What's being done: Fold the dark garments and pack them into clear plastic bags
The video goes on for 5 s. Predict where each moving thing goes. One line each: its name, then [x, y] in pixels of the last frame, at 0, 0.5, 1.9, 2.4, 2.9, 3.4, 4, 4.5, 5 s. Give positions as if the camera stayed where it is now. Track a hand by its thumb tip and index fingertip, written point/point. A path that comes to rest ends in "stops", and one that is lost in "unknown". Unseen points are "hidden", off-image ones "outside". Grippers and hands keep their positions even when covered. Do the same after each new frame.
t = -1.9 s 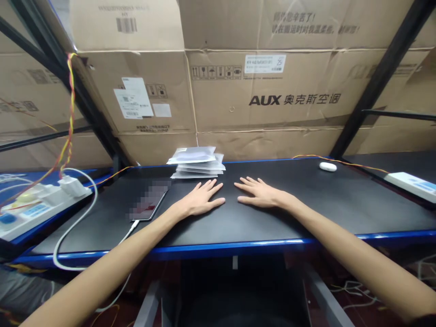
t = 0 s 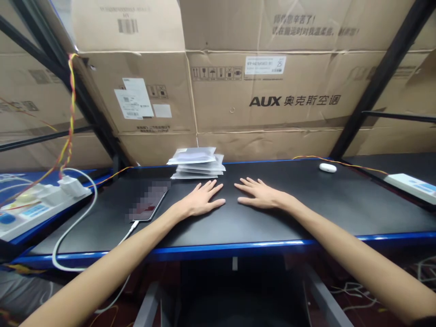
frosted clear plastic bag: [193, 155] [193, 155] [193, 155] [193, 155] [193, 155] [193, 155] [199, 154] [234, 189] [234, 186]

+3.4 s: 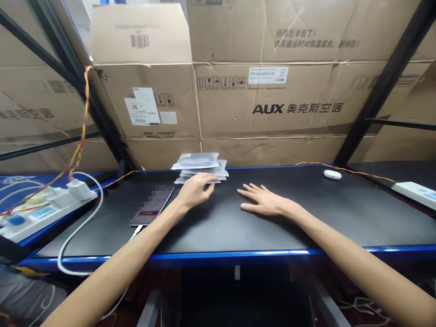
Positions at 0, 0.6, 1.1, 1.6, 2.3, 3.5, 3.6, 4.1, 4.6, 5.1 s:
frosted clear plastic bag: [197, 161] [202, 159] [238, 195] [238, 192] [239, 191] [232, 190] [233, 190] [231, 191] [233, 191] [235, 190]
left hand: [215, 185]/[218, 180] [196, 164]/[202, 157] [231, 203]/[241, 197] [204, 203]/[222, 191] [215, 204]/[218, 205] [200, 195]/[205, 198] [202, 195]/[212, 196] [226, 203]/[235, 195] [232, 202]/[235, 201] [227, 224]/[235, 222]

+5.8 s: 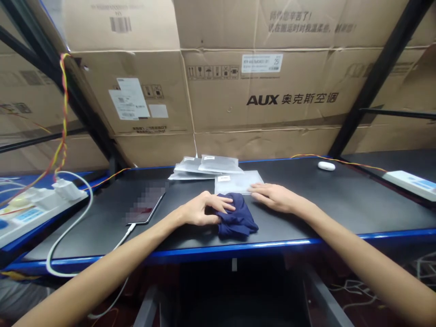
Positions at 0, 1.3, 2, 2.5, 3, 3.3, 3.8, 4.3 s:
frosted clear plastic bag: [238, 183] [252, 167] [257, 167] stops
navy blue garment: [236, 215] [237, 205] [233, 190] [231, 194] [238, 194] [238, 194] [232, 194] [230, 195]
left hand: [221, 223]/[231, 220] [211, 210]/[234, 197] [232, 204]/[230, 198] [224, 185]/[222, 186] [212, 196]/[214, 197] [229, 201]/[225, 187] [201, 179]/[201, 172] [185, 195]/[181, 196]
right hand: [253, 197]/[247, 194] [257, 174]/[255, 169] [246, 188]/[240, 189] [240, 204]/[238, 185] [261, 199]/[253, 181] [250, 198]/[244, 184] [256, 205]/[246, 189] [262, 205]/[251, 188]

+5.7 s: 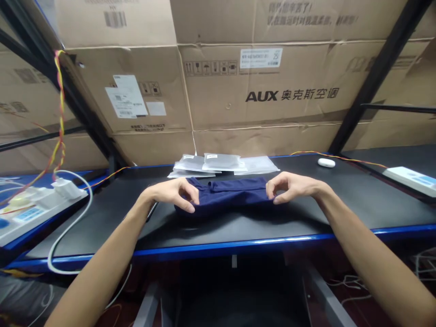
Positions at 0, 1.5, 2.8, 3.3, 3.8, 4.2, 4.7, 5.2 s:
navy blue garment: [230, 194] [232, 208] [231, 214] stops
frosted clear plastic bag: [222, 162] [222, 162] [222, 162] [222, 162] [225, 161] [230, 166] [230, 184] [229, 185]
left hand: [195, 213]/[196, 210] [209, 179]/[209, 178] [225, 209]/[229, 189] [214, 178]/[221, 169] [223, 167]/[228, 161] [224, 169]/[230, 164] [209, 204]/[230, 193] [200, 199]/[203, 202]
right hand: [276, 204]/[272, 202] [260, 172]/[256, 172] [241, 207]/[233, 189] [246, 198]/[238, 185] [248, 198]/[239, 190] [248, 198]/[240, 189] [254, 195]/[245, 194] [261, 192]/[255, 195]

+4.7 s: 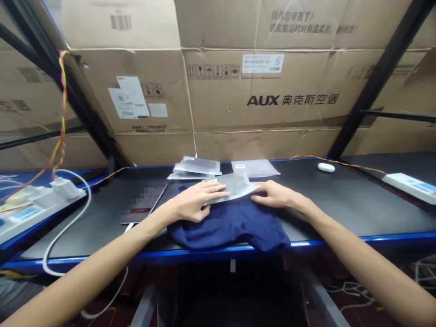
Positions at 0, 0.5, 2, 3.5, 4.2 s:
frosted clear plastic bag: [231, 187] [229, 188] [221, 187] [222, 185] [225, 185]
left hand: [209, 206]/[230, 196] [200, 202]/[203, 205] [197, 196]/[200, 199] [220, 210]/[224, 204] [226, 195]/[228, 187]
right hand: [254, 198]/[245, 198] [261, 195]/[255, 198] [231, 200]/[236, 202] [250, 195]/[255, 199] [248, 199]/[249, 202]

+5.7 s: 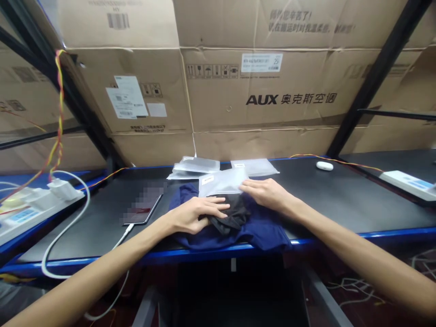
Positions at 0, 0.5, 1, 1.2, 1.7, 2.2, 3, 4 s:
navy blue garment: [245, 229] [245, 229] [245, 229] [245, 229] [245, 229] [245, 229] [234, 223] [230, 220]
frosted clear plastic bag: [223, 183] [223, 183] [223, 183] [223, 183] [244, 170] [248, 167] stops
black garment: [230, 213] [231, 212] [232, 216] [235, 216] [235, 216] [234, 214] [231, 200] [238, 194]
left hand: [204, 218]/[228, 219] [204, 218]/[226, 220] [206, 221]/[227, 223] [207, 221]/[231, 222] [206, 222]/[230, 224] [207, 224]/[232, 213] [212, 206]/[228, 198] [218, 202]/[235, 197]

